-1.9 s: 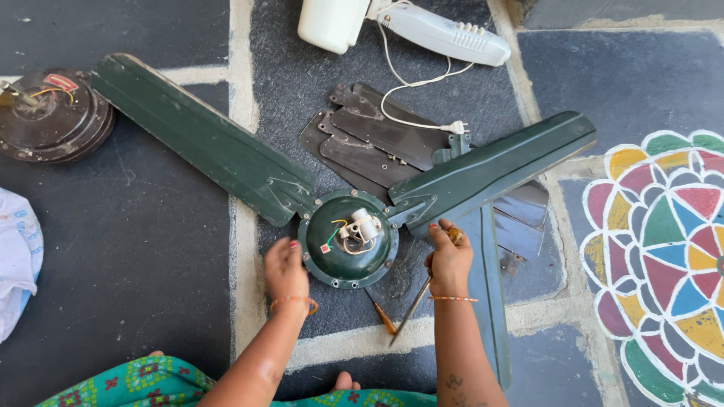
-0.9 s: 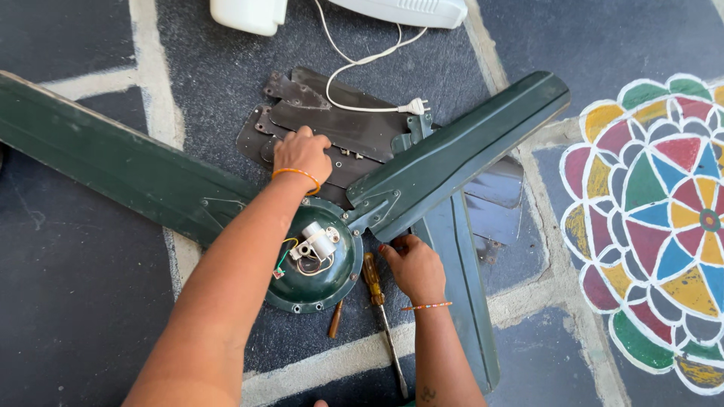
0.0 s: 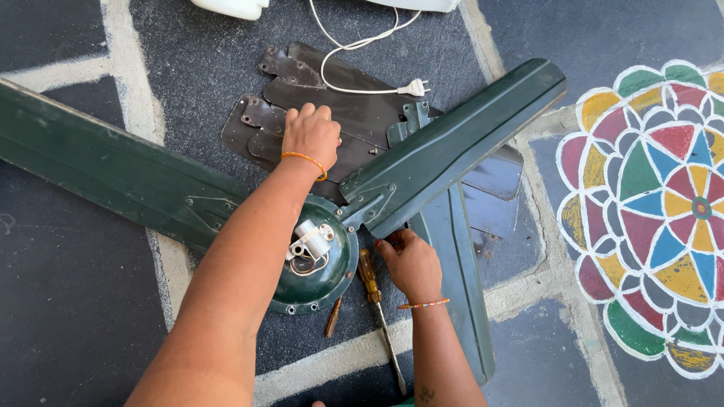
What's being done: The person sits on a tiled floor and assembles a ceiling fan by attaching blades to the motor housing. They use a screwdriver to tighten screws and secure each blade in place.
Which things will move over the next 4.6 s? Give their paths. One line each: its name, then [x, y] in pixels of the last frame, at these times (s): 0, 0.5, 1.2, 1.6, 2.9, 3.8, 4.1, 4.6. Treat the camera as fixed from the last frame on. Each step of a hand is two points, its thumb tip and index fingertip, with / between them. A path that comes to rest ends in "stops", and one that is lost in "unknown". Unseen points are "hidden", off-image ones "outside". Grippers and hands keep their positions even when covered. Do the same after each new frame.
bunch of small screws and washers: [333, 137] [324, 127] [339, 130] [346, 131] hidden hidden hidden [43, 377]
left hand: [333, 142]/[332, 142] [321, 111]/[316, 107] [339, 140]/[331, 140] [349, 118]/[352, 120] [331, 161]/[323, 149] [330, 166]/[318, 164] [282, 151]/[285, 154] [29, 356]/[30, 347]
right hand: [378, 243]/[392, 243] [379, 243]/[391, 241] [379, 244]/[391, 241] [379, 243]/[390, 241] [378, 241]/[390, 238] [376, 243]/[389, 238] [374, 241]/[386, 238] [384, 263]/[404, 251]

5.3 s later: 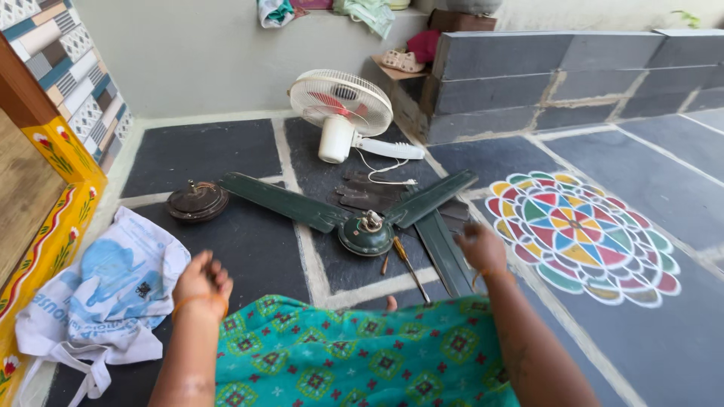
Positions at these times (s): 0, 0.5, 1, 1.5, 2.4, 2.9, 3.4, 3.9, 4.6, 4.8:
large yellow-handled screwdriver: [407, 263] [407, 263] [407, 263] [416, 296] [302, 291] [276, 281] stops
small orange-handled screwdriver: [386, 263] [386, 263] [386, 263] [386, 263] hidden hidden [292, 280] [255, 279] [259, 273] [259, 273]
left hand: [205, 251]/[208, 258] [287, 213]/[287, 218] [283, 222]/[287, 227] [290, 220]/[295, 223] [309, 214]/[311, 218] [315, 221]/[317, 226] [342, 214]/[345, 217] [340, 223]/[342, 225] [332, 226]/[333, 230] [333, 231]/[335, 235]
right hand: [456, 236]/[466, 229] [431, 242]/[440, 233] [411, 300]/[421, 293] [427, 307]/[430, 309] [328, 308]/[328, 302] [394, 274]/[396, 272] [311, 296]/[314, 291] [278, 295]/[280, 286] [441, 282]/[478, 261] [438, 280]/[472, 255]

